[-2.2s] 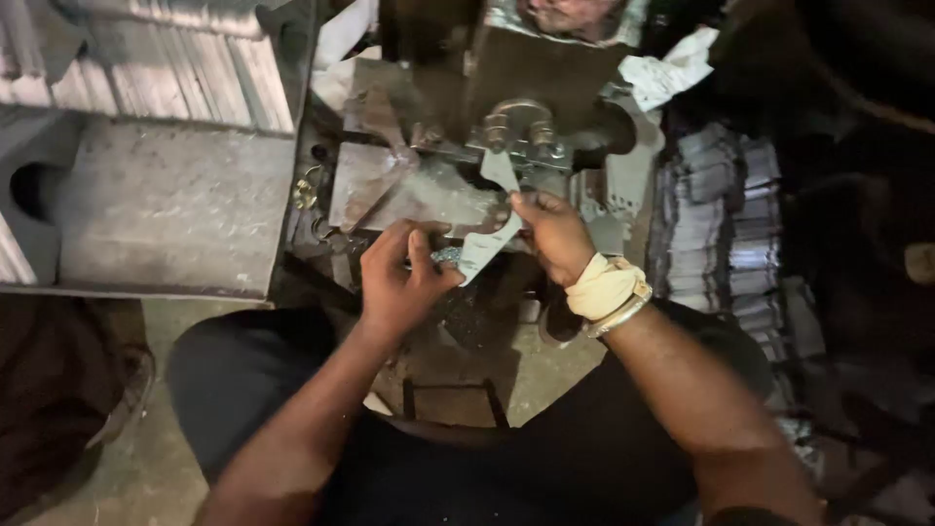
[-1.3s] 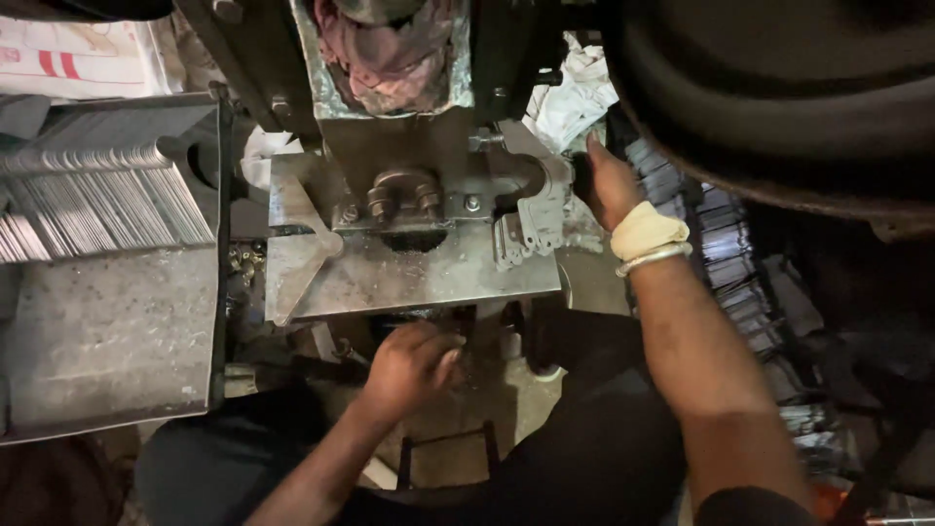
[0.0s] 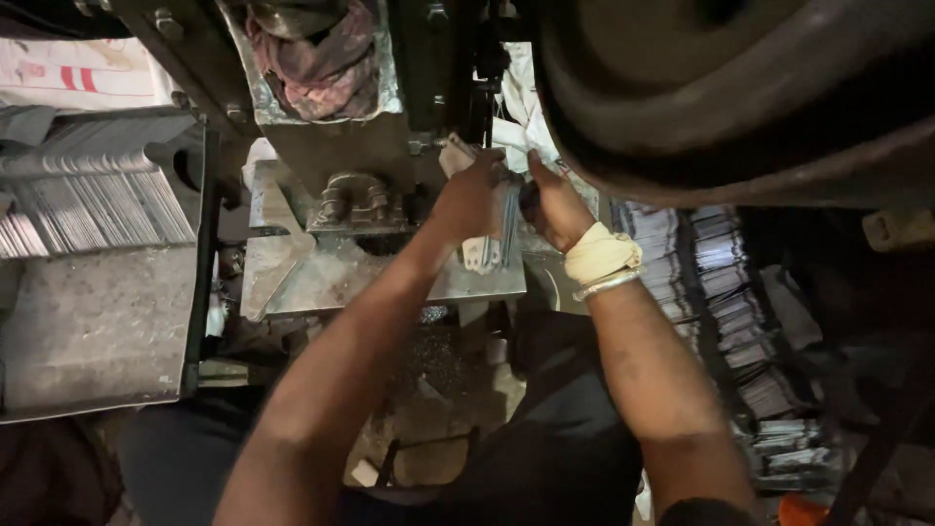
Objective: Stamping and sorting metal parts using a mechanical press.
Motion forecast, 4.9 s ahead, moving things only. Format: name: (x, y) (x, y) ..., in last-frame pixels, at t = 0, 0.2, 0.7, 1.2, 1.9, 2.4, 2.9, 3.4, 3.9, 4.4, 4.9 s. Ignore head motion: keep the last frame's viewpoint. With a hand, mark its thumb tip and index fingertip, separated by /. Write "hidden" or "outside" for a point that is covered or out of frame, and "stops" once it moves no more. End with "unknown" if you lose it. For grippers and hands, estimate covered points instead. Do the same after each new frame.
stack of punched metal plates: (491, 212) (477, 221) (447, 231) (438, 229) (431, 233) (434, 237) (440, 239) (443, 239) (447, 238) (454, 230) (458, 231)
left hand: (511, 192)/(500, 152) (473, 214)/(465, 157) (450, 195)/(443, 179) (444, 200)/(446, 173) (440, 203)/(440, 187) (436, 199)/(431, 186) (435, 197)/(443, 190) (451, 199)/(458, 183) (460, 209)/(449, 192) (462, 197)/(464, 180) (438, 205)/(437, 183)
right hand: (537, 152)/(515, 167) (510, 167)/(502, 183) (464, 207)/(457, 169) (462, 208)/(458, 179) (456, 220)/(451, 184) (451, 220)/(448, 185) (455, 221)/(453, 190) (450, 222)/(447, 187) (455, 219)/(460, 186) (455, 218)/(473, 177) (437, 213)/(482, 188)

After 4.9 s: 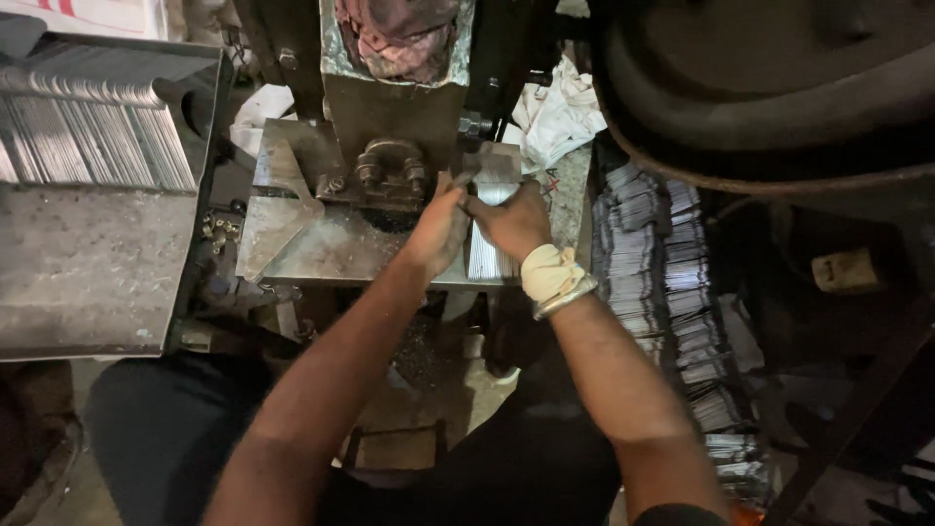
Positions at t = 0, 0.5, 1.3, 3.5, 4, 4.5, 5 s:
stack of punched metal plates: (494, 216) (486, 219) (518, 202) outside outside outside hidden
left hand: (463, 191)/(461, 170) (434, 381)/(442, 339) (438, 381)/(451, 343) unknown
right hand: (465, 199)/(509, 180) (465, 214)/(492, 208) (489, 194)/(500, 188) outside outside outside (516, 351)/(531, 346)

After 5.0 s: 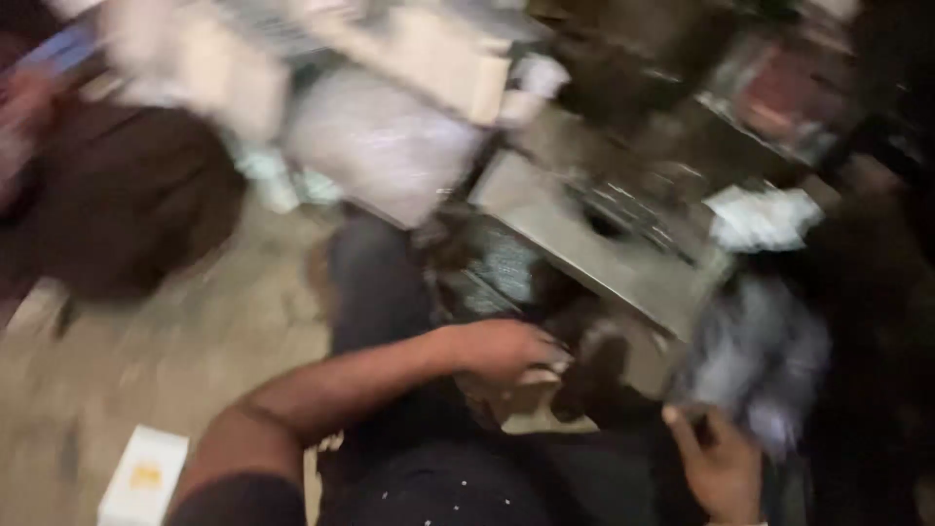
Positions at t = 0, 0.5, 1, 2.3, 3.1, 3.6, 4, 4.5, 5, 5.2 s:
bunch of curved metal blanks: hidden (257, 112) (271, 121) (291, 185) (447, 191) (513, 181) (517, 184) (504, 206) stops
bunch of curved metal blanks: hidden hidden hidden hidden (225, 131) (225, 131) (225, 131) (225, 131) (225, 131) (198, 113)
left hand: (547, 377)/(565, 355) (275, 124)/(246, 86) (301, 148)/(247, 90) (324, 182)/(282, 137) (440, 207)/(422, 164) (504, 202)/(498, 153) (516, 222)/(535, 165) (384, 183)/(368, 133) (231, 121)/(208, 69) (232, 126)/(221, 81)
right hand: (671, 406)/(682, 408) (550, 410)/(558, 385) (557, 402)/(565, 383) (574, 409)/(588, 388) (556, 404)/(562, 382) (561, 404)/(570, 384) (565, 403)/(573, 380) (566, 408)/(573, 386) (573, 411)/(583, 390) (574, 409)/(584, 390)

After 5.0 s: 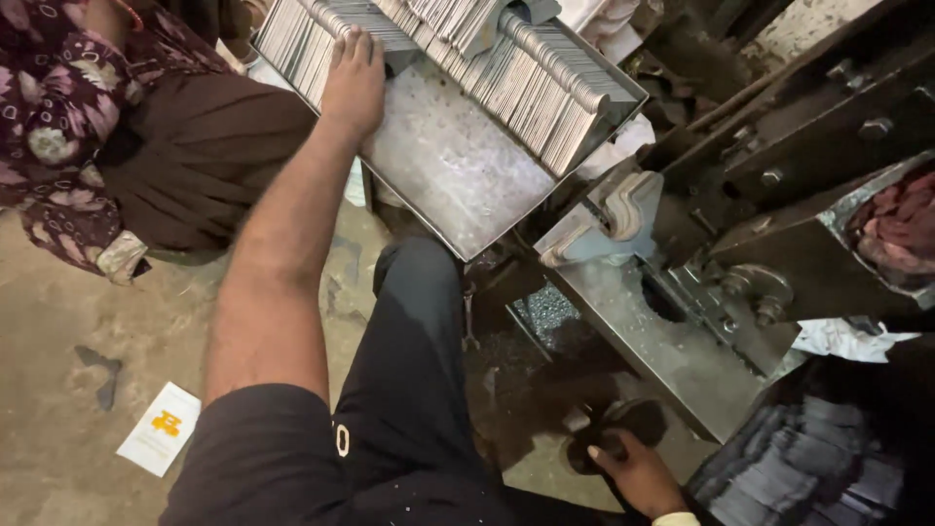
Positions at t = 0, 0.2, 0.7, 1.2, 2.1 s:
bunch of curved metal blanks: (386, 58) (371, 64) (412, 100) (433, 167) (648, 207)
left hand: (372, 82)/(370, 33) (373, 87)/(378, 46) (417, 112)/(422, 84) (433, 164)/(431, 129) (600, 228)/(640, 177)

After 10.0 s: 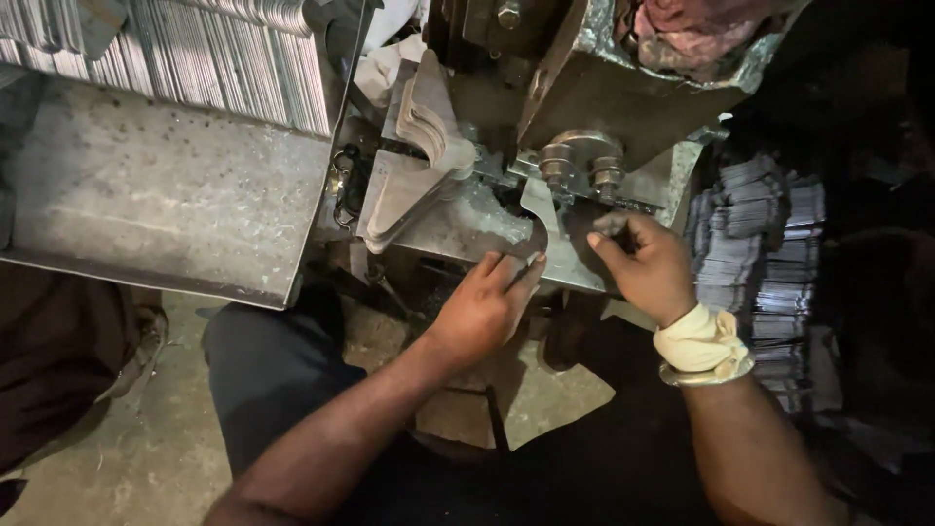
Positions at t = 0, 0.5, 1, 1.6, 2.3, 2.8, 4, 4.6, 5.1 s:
curved metal plate: (548, 226) (547, 230) (519, 279) (537, 252) (593, 244) (625, 199) (628, 211) stops
curved metal plate: hidden hidden hidden hidden (526, 216) (538, 215) (537, 240) (531, 235) (637, 208)
curved metal plate: hidden hidden hidden hidden hidden hidden hidden (515, 229) (538, 221)
left hand: (515, 298)/(538, 257) (518, 290)/(536, 251) (494, 267)/(489, 216) (433, 195)/(434, 161) (507, 275)/(518, 242) (509, 283)/(527, 244) (431, 187)/(432, 152) (478, 293)/(493, 263) (517, 279)/(530, 246)
right hand: (593, 239)/(599, 227) (571, 263)/(559, 233) (549, 282)/(543, 267) (546, 217)/(537, 226) (600, 241)/(594, 238) (640, 179)/(652, 172) (549, 212)/(535, 221) (543, 215)/(539, 226) (649, 206)/(646, 206)

